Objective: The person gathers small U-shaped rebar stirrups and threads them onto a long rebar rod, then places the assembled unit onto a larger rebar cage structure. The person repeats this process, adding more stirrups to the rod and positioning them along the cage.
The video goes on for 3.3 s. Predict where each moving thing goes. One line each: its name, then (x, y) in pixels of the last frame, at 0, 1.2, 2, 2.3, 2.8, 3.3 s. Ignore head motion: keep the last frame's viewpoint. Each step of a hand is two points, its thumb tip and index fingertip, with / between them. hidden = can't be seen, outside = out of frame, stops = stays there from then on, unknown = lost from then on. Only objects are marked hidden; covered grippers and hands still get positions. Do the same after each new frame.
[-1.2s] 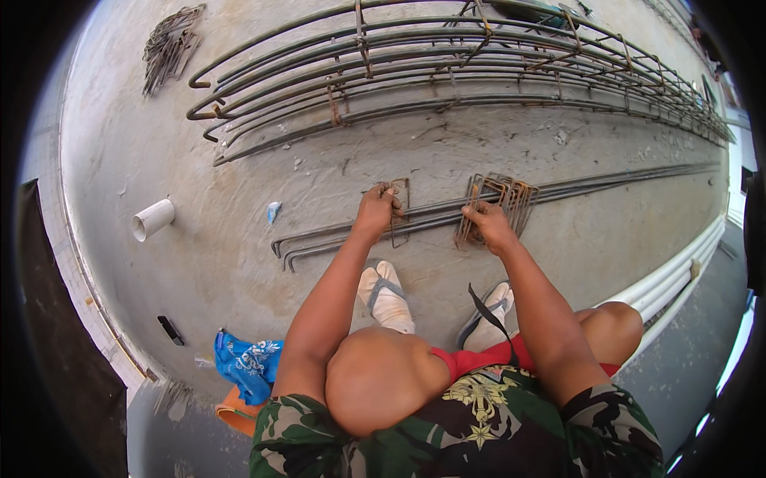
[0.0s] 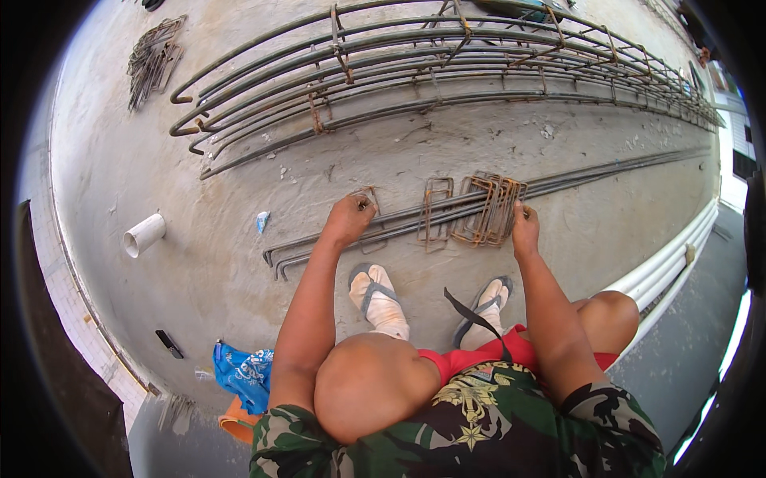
long hooked rebar rods: (527, 191) (517, 201) (492, 214) (477, 218) stops
bunch of rusty stirrups: (491, 209) (491, 209) (487, 206) (489, 205) (497, 201) (563, 180)
single rebar stirrup: (367, 219) (387, 228) stops
left hand: (374, 208)/(365, 209) (265, 269)/(272, 273) (268, 283)/(276, 284) (266, 283)/(273, 283) unknown
right hand: (513, 203)/(522, 206) (531, 192)/(525, 197) (479, 216)/(520, 194) (480, 209)/(510, 180) (503, 201)/(515, 169) (576, 180)/(581, 158)

